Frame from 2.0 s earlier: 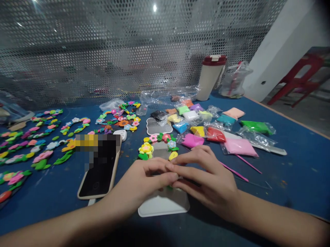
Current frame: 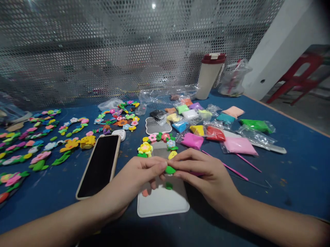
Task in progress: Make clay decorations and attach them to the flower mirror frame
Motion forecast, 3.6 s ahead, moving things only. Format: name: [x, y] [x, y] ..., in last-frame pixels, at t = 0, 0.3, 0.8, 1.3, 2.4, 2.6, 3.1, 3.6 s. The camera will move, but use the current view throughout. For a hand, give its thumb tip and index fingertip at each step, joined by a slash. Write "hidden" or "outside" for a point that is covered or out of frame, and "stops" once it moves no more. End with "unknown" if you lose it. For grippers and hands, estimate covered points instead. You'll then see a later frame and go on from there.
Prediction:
green clay leaf: [170, 170] [171, 172] [170, 202] [172, 201] stops
pink clay sculpting tool: hidden hidden [209, 171] [194, 171] [180, 196] [179, 197] [178, 197] [177, 199]
left hand: [173, 163]/[177, 177] [172, 164]/[176, 180] [162, 177]/[169, 175] [159, 183]/[164, 185] unknown
right hand: [175, 173]/[165, 167] [176, 174]/[166, 167] [177, 201]/[165, 197] [190, 172]/[183, 172] [184, 196]/[189, 203] [185, 197]/[184, 201] [186, 195]/[184, 200] [188, 196]/[184, 202]

